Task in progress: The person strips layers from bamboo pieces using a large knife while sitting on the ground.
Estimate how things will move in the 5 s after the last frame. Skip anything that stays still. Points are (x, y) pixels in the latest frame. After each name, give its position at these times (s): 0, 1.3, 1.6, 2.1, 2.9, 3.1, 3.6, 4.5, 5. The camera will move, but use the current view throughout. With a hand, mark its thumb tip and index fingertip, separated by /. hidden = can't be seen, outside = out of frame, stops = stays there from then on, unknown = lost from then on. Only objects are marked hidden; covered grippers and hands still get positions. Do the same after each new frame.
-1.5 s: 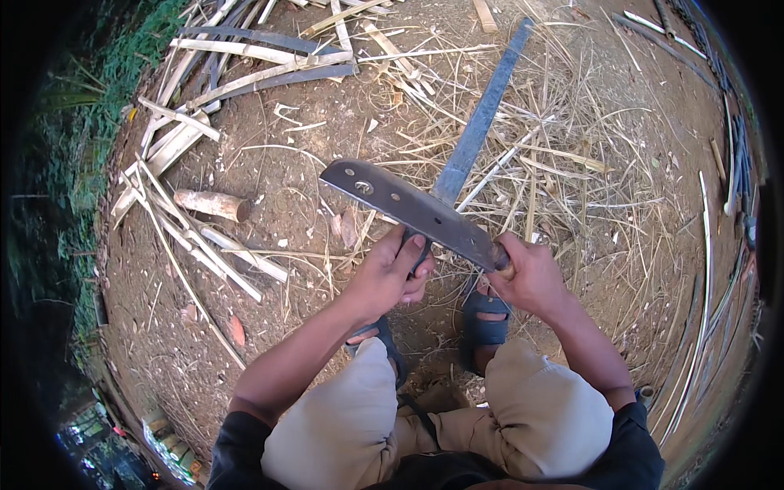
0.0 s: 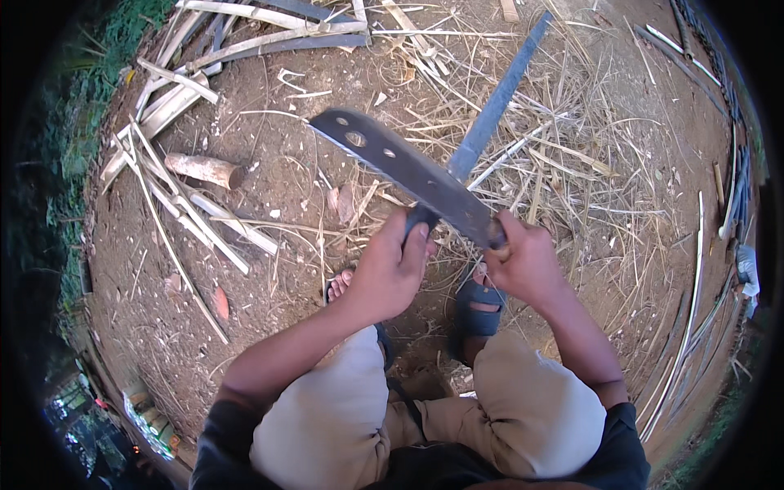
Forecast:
large knife with holes in the blade: (423, 181) (405, 183) (422, 177) (385, 217) (416, 207) (442, 177) (421, 216) (479, 170) (410, 222)
long bamboo strip, dark outside and pale inside: (472, 147) (462, 146) (460, 149) (456, 158) (453, 154) (460, 145) (460, 163) (453, 183) (453, 172)
left hand: (422, 237)/(428, 234) (407, 234)/(403, 224) (407, 239)/(402, 233) (403, 250)/(402, 242) (394, 242)/(400, 246) (395, 247)/(401, 245) (414, 244)/(418, 258) (414, 271)/(409, 288) (399, 283)/(393, 300)
right hand: (492, 261)/(496, 244) (482, 257)/(490, 236) (501, 245)/(505, 231) (471, 266)/(482, 244) (497, 254)/(505, 241) (505, 240)/(511, 234) (474, 275)/(485, 253) (537, 238)/(543, 221) (495, 257)/(495, 247)

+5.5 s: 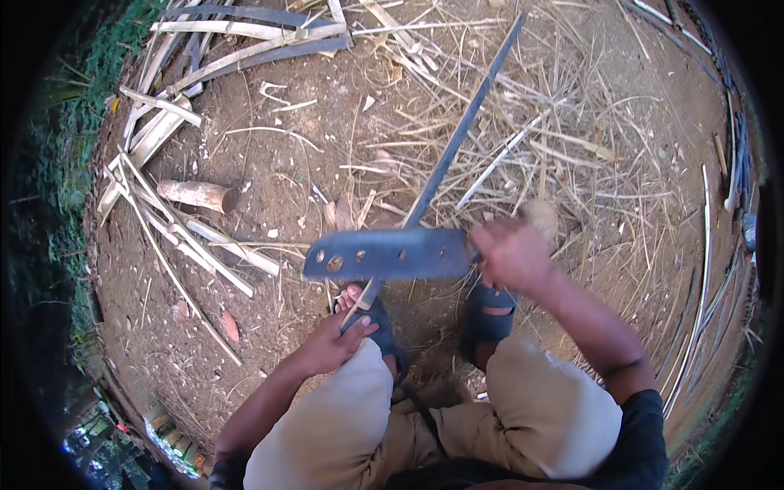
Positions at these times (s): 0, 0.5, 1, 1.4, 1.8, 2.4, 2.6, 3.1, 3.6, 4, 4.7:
large knife with holes in the blade: (404, 254) (442, 208) (486, 146) (476, 154) (497, 132) (534, 98) (504, 121) (475, 155) (377, 338) (481, 184) (462, 200)
long bamboo strip, dark outside and pale inside: (435, 181) (423, 198) (435, 202) (433, 205) (428, 212) (430, 209) (422, 209) (412, 197) (454, 186) (446, 199) (442, 210)
left hand: (364, 319)/(372, 323) (341, 350)/(348, 350) (341, 361)/(345, 365) (332, 380)/(330, 381) (318, 389)/(316, 391) (322, 373)/(307, 384) (318, 374)/(303, 385) (311, 356)/(301, 358) (366, 296)/(376, 304) (406, 318)/(388, 312) (399, 324)/(390, 324)
right hand: (490, 248)/(483, 241) (508, 214)/(507, 207) (537, 178)/(537, 173) (530, 185)/(529, 177) (544, 166)/(542, 154) (559, 140)/(563, 134) (547, 157)/(549, 153) (511, 209)/(518, 205) (450, 325)/(444, 309) (522, 246)/(527, 233) (516, 237)/(523, 225)

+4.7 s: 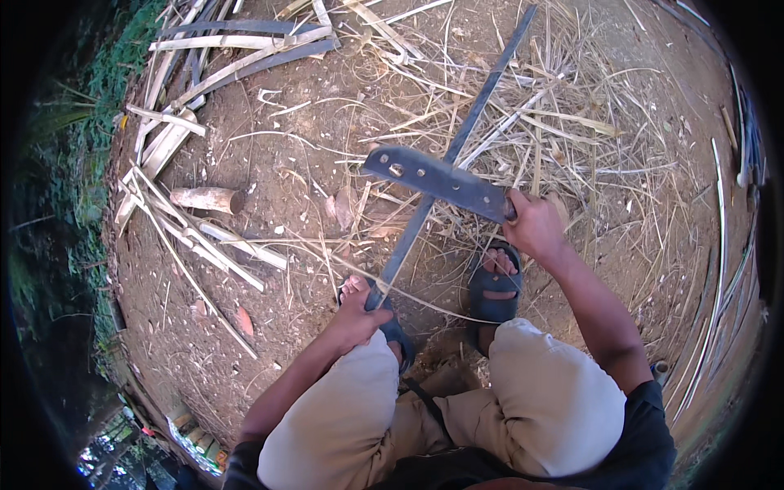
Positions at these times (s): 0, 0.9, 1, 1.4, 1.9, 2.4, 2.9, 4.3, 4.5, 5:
large knife with holes in the blade: (451, 185) (517, 106) (486, 138) (461, 166) (463, 185) (513, 114) (514, 123) (473, 158) (479, 156) (427, 201)
long bamboo strip, dark outside and pale inside: (431, 196) (427, 188) (424, 191) (420, 190) (427, 204) (430, 201) (413, 202) (408, 197) (409, 199) (426, 175)
left hand: (395, 311)/(388, 311) (334, 348)/(328, 345) (335, 347)/(329, 343) (335, 346)/(324, 342) (341, 356)/(323, 351) (342, 356)/(325, 348) (323, 359)/(313, 358) (312, 338)/(296, 330) (355, 273)/(335, 259) (383, 269)/(363, 269)
right hand: (509, 218)/(514, 205) (541, 156)/(545, 153) (526, 176)/(531, 169) (514, 204)/(517, 193) (527, 193)/(527, 188) (540, 166)/(546, 159) (535, 181)/(543, 170) (508, 215)/(521, 174) (513, 212)/(527, 169) (469, 248)/(482, 213)

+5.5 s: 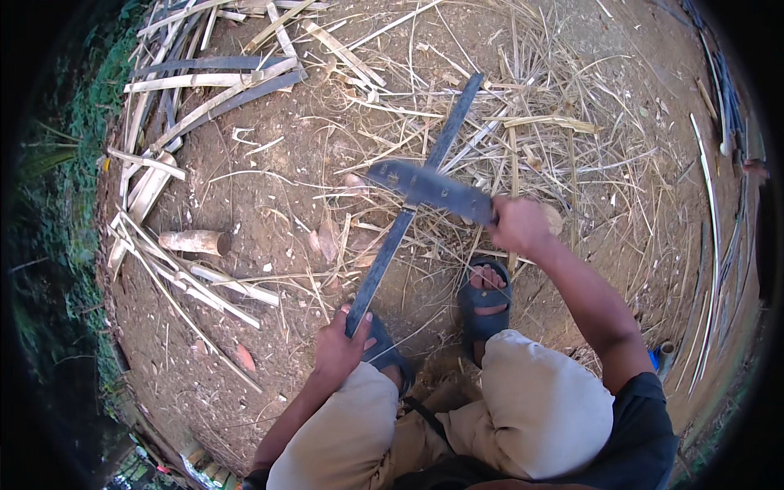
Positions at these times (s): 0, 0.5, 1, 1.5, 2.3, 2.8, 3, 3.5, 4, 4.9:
large knife with holes in the blade: (443, 192) (435, 206) (458, 158) (470, 115) (386, 264) (387, 272) (431, 239) (406, 273) (444, 195) (489, 122)
long bamboo strip, dark outside and pale inside: (405, 216) (394, 233) (405, 229) (400, 225) (365, 217) (409, 222) (431, 218) (420, 230) (417, 240) (418, 249)
left hand: (367, 319)/(355, 315) (360, 335)/(350, 334) (361, 333)/(365, 340) (355, 340)/(344, 350) (320, 315)/(330, 353) (348, 313)/(354, 351) (378, 306)/(373, 344) (374, 306)/(369, 344) (364, 322)/(363, 358) (359, 334)/(368, 359)
right hand: (493, 224)/(502, 214) (492, 215)/(497, 205) (500, 193)/(505, 188) (507, 151)/(515, 149) (450, 277)/(456, 260) (451, 287)/(459, 267) (488, 258)/(494, 245) (476, 269)/(477, 256) (497, 229)/(501, 221) (515, 159)/(529, 160)

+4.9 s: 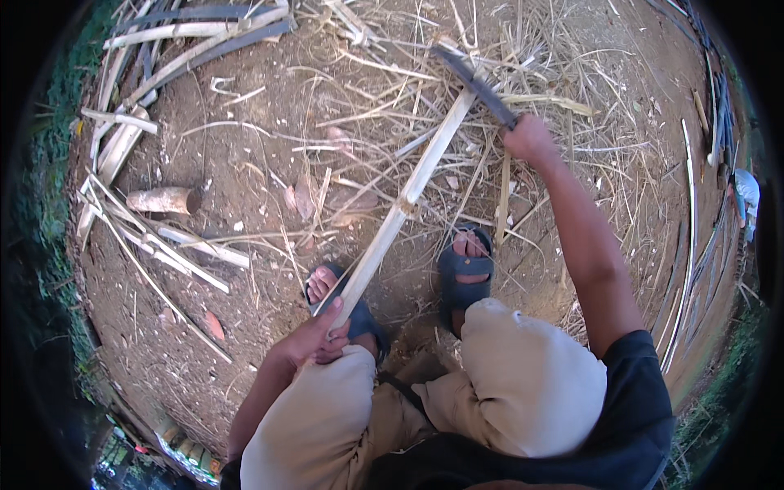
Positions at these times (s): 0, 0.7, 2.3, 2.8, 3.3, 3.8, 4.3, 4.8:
large knife with holes in the blade: (483, 91) (499, 88) (448, 192) (487, 97) (507, 99) (478, 114) (478, 123) (418, 202)
long bamboo strip, dark outside and pale inside: (401, 212) (400, 210) (389, 224) stops
left hand: (336, 300)/(344, 328) (333, 300)/(352, 316) (325, 304)/(332, 341) (323, 310)/(340, 319) (326, 312)/(332, 343) (330, 310)/(335, 345) (327, 307)/(332, 343) (333, 302)/(344, 331)
right hand: (506, 130)/(519, 133) (515, 128)/(524, 134) (502, 192)/(507, 186) (508, 141)/(518, 145) (528, 146)/(535, 152) (506, 161)/(514, 162) (511, 169)/(517, 167) (467, 249)/(475, 238)

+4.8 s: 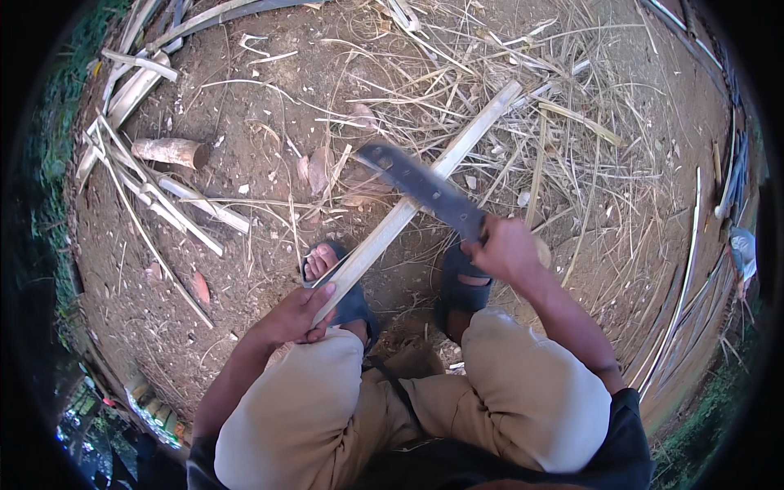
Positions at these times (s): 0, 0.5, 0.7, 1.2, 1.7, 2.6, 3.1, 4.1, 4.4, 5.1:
large knife with holes in the blade: (432, 192) (416, 223) (399, 234) (435, 174) (420, 215) (533, 109) (529, 158) (537, 186) (540, 200) (540, 200)
long bamboo strip, dark outside and pale inside: (407, 208) (413, 196) (409, 199) (408, 196) (418, 183) (408, 203) (311, 154) hidden (57, 350) (436, 468)
left hand: (333, 281)/(337, 312) (353, 258)/(348, 296) (351, 254)/(348, 294) (352, 262)/(349, 301) (347, 267)/(347, 302) (322, 290)/(321, 321) (243, 264)/(257, 300) unknown
right hand: (474, 248)/(483, 238) (470, 243)/(481, 234) (463, 250)/(472, 238) (480, 240)/(486, 232) (488, 224)/(493, 214) (543, 156)/(549, 159) (527, 205)/(538, 202) (55, 339)/(66, 236) unknown

